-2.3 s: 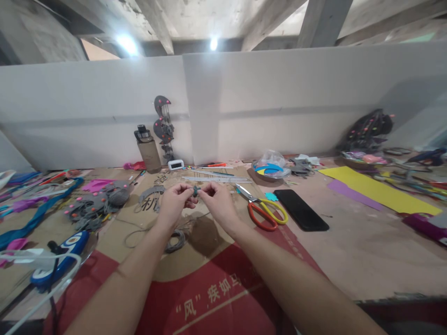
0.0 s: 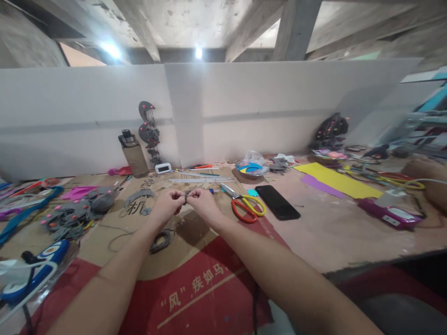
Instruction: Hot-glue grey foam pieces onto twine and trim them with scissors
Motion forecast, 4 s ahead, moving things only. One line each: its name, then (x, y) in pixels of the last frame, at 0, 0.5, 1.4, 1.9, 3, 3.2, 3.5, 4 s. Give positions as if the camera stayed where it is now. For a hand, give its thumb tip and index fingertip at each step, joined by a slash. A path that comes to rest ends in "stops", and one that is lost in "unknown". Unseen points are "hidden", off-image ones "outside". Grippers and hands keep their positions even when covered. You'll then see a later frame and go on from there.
small grey and teal foam piece on twine: (186, 197) (186, 196) (181, 199) (181, 199) (183, 196) (178, 193) (171, 191) (162, 185)
blue hot glue gun: (211, 191) (211, 191) (211, 191) (211, 191) (211, 191) (211, 191) (211, 191) (203, 197)
left hand: (187, 199)/(186, 199) (188, 196)/(187, 191) (172, 190)/(170, 193) (177, 194)/(177, 196) (183, 192)/(181, 194) (178, 190)/(176, 191) (169, 187)/(168, 189) (160, 182)/(159, 183)
right hand: (188, 198)/(188, 199) (190, 196)/(189, 197) (186, 200)/(186, 201) (187, 198)/(186, 199) (185, 196)/(186, 195) (182, 198)/(185, 194) (190, 192)/(189, 196) (205, 206)/(209, 204)

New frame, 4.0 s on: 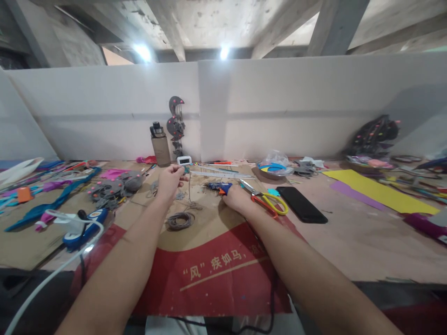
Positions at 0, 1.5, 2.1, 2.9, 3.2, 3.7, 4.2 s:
small grey and teal foam piece on twine: (186, 170) (190, 173) (191, 172) (196, 173) (207, 178) (208, 179) (213, 183)
blue hot glue gun: (221, 188) (209, 173) (209, 173) (219, 186) (233, 185) hidden hidden
left hand: (186, 167)/(184, 169) (190, 170)/(188, 173) (190, 169)/(188, 172) (197, 171)/(194, 173) (204, 177)/(204, 176) (206, 178)/(205, 178) (212, 181)/(212, 182)
right hand: (223, 196)/(227, 195) (208, 186)/(205, 179) (207, 186)/(206, 179) (223, 183)/(228, 181) (206, 183)/(213, 176) (214, 179)/(213, 181) (216, 175)/(215, 179)

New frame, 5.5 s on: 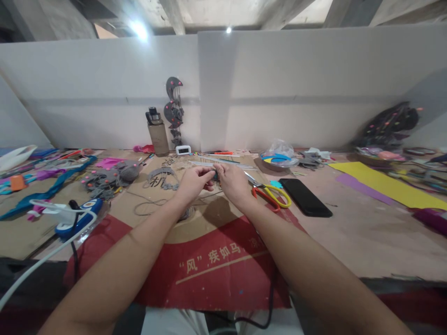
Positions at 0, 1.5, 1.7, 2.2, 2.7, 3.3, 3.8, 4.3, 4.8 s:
small grey and teal foam piece on twine: (216, 175) (205, 172) (207, 172) (211, 170) (212, 172) (211, 174) (206, 170) (209, 171) (211, 172)
left hand: (217, 172)/(218, 173) (206, 167)/(204, 170) (209, 167)/(207, 170) (213, 170)/(213, 169) (213, 173)/(214, 171) (213, 170)/(213, 170) (208, 167)/(207, 169) (211, 168)/(210, 170) (210, 170)/(215, 169)
right hand: (216, 164)/(217, 173) (209, 170)/(209, 167) (211, 171)/(209, 168) (214, 169)/(214, 166) (215, 168)/(215, 169) (214, 170)/(212, 167) (212, 169)/(212, 172) (213, 169)/(213, 169) (216, 171)/(216, 173)

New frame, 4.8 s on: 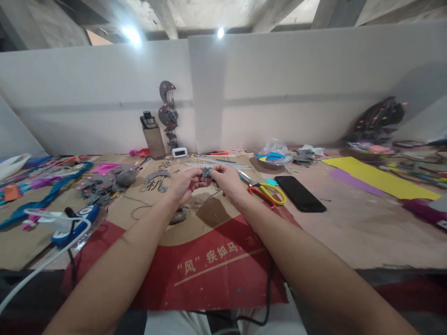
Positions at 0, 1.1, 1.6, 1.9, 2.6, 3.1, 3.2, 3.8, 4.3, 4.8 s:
small grey and teal foam piece on twine: (206, 173) (208, 175) (204, 177) (204, 177) (164, 162) (145, 157) (148, 155) (180, 158) stops
blue hot glue gun: hidden (217, 187) (217, 187) (217, 187) (217, 187) (217, 187) (217, 187) (220, 179) (213, 152) (207, 158)
left hand: (205, 171)/(210, 170) (185, 170)/(185, 167) (207, 175)/(205, 177) (206, 176)/(204, 176) (164, 159)/(162, 160) (146, 156)/(140, 160) (149, 156)/(144, 159) (179, 157)/(179, 156) stops
right hand: (211, 172)/(211, 174) (210, 175)/(217, 178) (207, 176)/(211, 179) (206, 176)/(208, 179) (201, 175)/(200, 181) (220, 153)/(216, 164) (216, 163)/(217, 180) (221, 186)/(223, 185) (212, 170)/(212, 158) (208, 175)/(206, 163)

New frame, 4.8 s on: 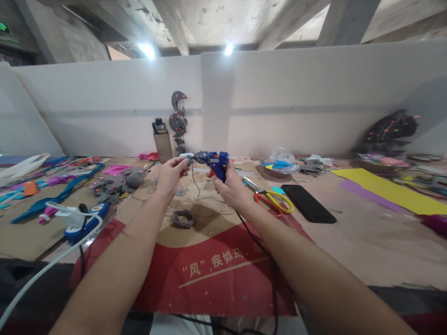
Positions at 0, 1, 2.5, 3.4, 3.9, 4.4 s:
small grey and teal foam piece on twine: (189, 161) (189, 161) (190, 159) (189, 160) (205, 166) (208, 168)
blue hot glue gun: (216, 161) (214, 162) (214, 161) (231, 161) (223, 180) (223, 180)
left hand: (190, 159)/(188, 160) (191, 160)/(189, 160) (191, 160)/(188, 160) (189, 160)/(186, 160) (203, 168)/(202, 168) (207, 168)/(205, 168)
right hand: (216, 178)/(214, 166) (213, 178)/(213, 171) (213, 178)/(213, 168) (227, 174)/(226, 170) (227, 172)/(228, 171) (209, 173)/(213, 168)

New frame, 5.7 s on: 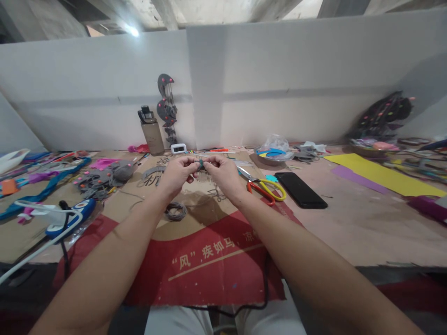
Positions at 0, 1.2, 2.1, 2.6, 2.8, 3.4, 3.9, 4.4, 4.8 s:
left hand: (202, 164)/(201, 164) (184, 162)/(184, 165) (191, 162)/(186, 160) (192, 166)/(188, 162) (189, 159)/(181, 160) (202, 166)/(202, 165) (199, 167)/(198, 166) (201, 169)/(200, 168) (201, 164)/(204, 163)

